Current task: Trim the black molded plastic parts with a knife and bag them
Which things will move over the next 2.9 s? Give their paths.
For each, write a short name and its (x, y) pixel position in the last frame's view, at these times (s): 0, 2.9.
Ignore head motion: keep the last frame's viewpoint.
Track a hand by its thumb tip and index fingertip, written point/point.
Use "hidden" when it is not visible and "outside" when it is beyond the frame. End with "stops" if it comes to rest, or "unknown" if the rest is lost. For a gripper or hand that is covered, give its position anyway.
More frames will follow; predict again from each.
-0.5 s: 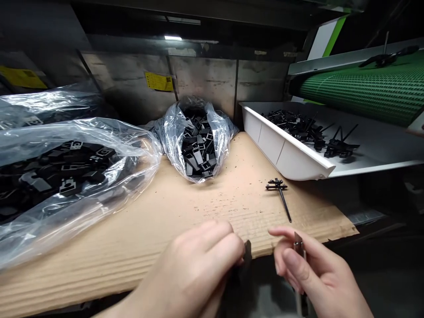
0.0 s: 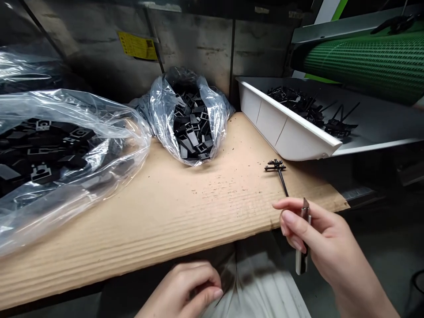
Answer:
utility knife: (303, 237) (242, 164)
left hand: (221, 288)/(215, 309) (161, 214)/(148, 180)
right hand: (282, 213)/(275, 209) (214, 167)/(200, 165)

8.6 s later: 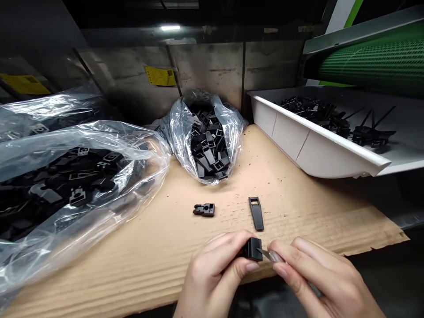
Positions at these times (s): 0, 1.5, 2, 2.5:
utility knife: (274, 257) (288, 249) (278, 247) (269, 244)
black hooked plastic clip: (252, 249) (236, 244) (246, 248) (248, 246)
left hand: (253, 253)/(263, 252) (234, 252)/(244, 240) (247, 251)/(262, 244) (248, 252)/(264, 245)
right hand: (281, 265)/(265, 258) (293, 254)/(282, 266) unknown

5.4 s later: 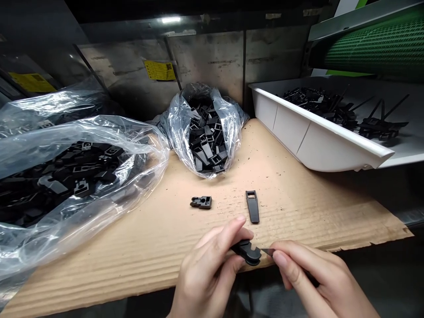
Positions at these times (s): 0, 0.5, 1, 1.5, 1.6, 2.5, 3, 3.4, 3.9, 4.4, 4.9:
utility knife: hidden hidden (298, 257) (300, 249) (296, 249) (304, 249) (295, 224) (294, 254) (320, 247) (323, 223) (312, 242)
black hooked plastic clip: (246, 252) (248, 254) (244, 242) (246, 248) (247, 247) (249, 256) (257, 253) stops
left hand: (233, 256)/(242, 219) (235, 256)/(251, 221) (244, 258)/(255, 234) (249, 259)/(255, 237) (247, 259)/(253, 235) (240, 245)/(256, 256) (248, 243)/(258, 256) (249, 244)/(259, 257) (250, 238)/(255, 258) (252, 237)/(254, 260) (249, 241)/(257, 257)

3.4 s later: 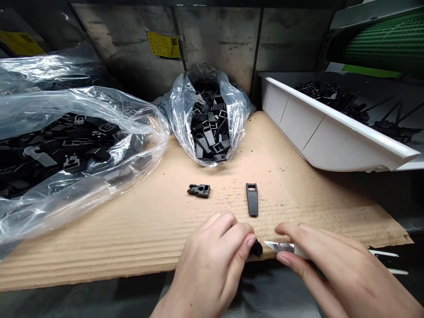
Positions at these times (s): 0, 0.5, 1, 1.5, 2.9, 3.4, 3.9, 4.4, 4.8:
utility knife: (291, 250) (319, 246) (326, 222) (311, 240) (278, 216) (276, 241) (268, 242) (277, 228) (280, 232)
black hooked plastic clip: (199, 191) (199, 191) (199, 191) (199, 191) (195, 195) (246, 230) (249, 233) (255, 250) (248, 231)
left hand: (245, 236)/(253, 249) (247, 230)/(250, 250) (249, 230)/(249, 252) (246, 233)/(252, 250) (193, 192)/(198, 188) (243, 239)/(248, 221) (249, 241)/(260, 241) (258, 255)/(266, 252) (243, 240)/(256, 220)
right hand: (285, 254)/(271, 241) (277, 252)/(277, 259) (279, 244)/(273, 250) (284, 247)/(274, 234) (277, 222)/(276, 210) (281, 250)/(263, 239) (274, 251)/(256, 251) (279, 235)/(265, 232) (281, 241)/(264, 240)

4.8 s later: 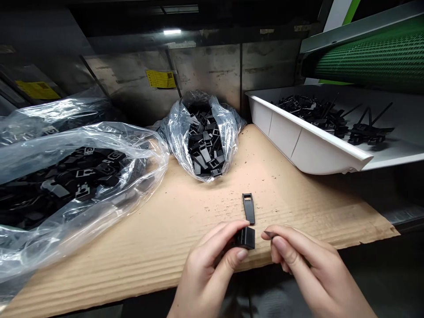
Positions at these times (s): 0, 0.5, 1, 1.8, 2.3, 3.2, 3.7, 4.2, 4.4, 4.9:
utility knife: (274, 237) (280, 251) (286, 250) (295, 248) (274, 243) (265, 256) (263, 260) (276, 257) (277, 249) (265, 248)
black hooked plastic clip: (244, 238) (247, 242) (244, 235) (231, 242) (241, 245) (244, 252) (244, 253) (242, 244) (243, 246) (246, 248)
left hand: (243, 248)/(251, 227) (245, 251)/(259, 234) (244, 242)/(252, 223) (231, 238)/(237, 230) (249, 257)/(251, 236) (250, 252)/(258, 249) (250, 255)/(260, 251) (246, 250)/(255, 236) (250, 249)/(261, 238) (253, 251)/(266, 248)
right hand: (276, 244)/(261, 246) (264, 242)/(260, 265) (276, 254)/(272, 281) (273, 246)/(288, 272) (277, 252)/(264, 237) (271, 263)/(258, 278) (266, 266)/(250, 272) (283, 269)/(261, 260) (277, 262)/(261, 249) (270, 256)/(267, 273)

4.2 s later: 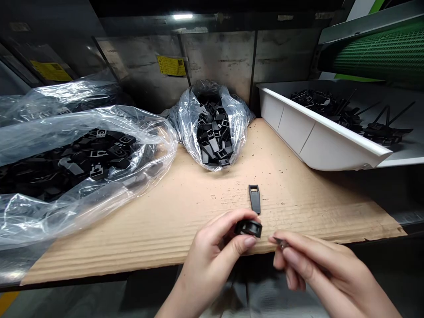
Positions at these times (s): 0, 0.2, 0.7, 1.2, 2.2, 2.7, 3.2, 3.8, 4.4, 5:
utility knife: (281, 243) (281, 237) (269, 235) (277, 223) (300, 255) (296, 229) (294, 210) (313, 245) (265, 214) (258, 220)
black hooked plastic clip: (248, 229) (250, 230) (252, 232) (252, 235) (254, 239) (116, 169) hidden hidden hidden hidden
flat black lever with square hole: (255, 199) (255, 199) (255, 199) (255, 199) (255, 199) (255, 199) (255, 199) (249, 217) (241, 217) (241, 219)
left hand: (252, 235)/(262, 222) (255, 234)/(268, 224) (258, 237)/(272, 234) (258, 240)/(273, 241) (240, 241)/(264, 235) (119, 172)/(127, 160) (214, 219)/(222, 212) (245, 224)/(244, 218) (237, 226)/(243, 227) (236, 227)/(241, 233)
right hand: (286, 255)/(266, 244) (281, 248)/(266, 235) (273, 243)/(270, 258) (279, 231)/(269, 228) (275, 249)/(259, 242) unknown

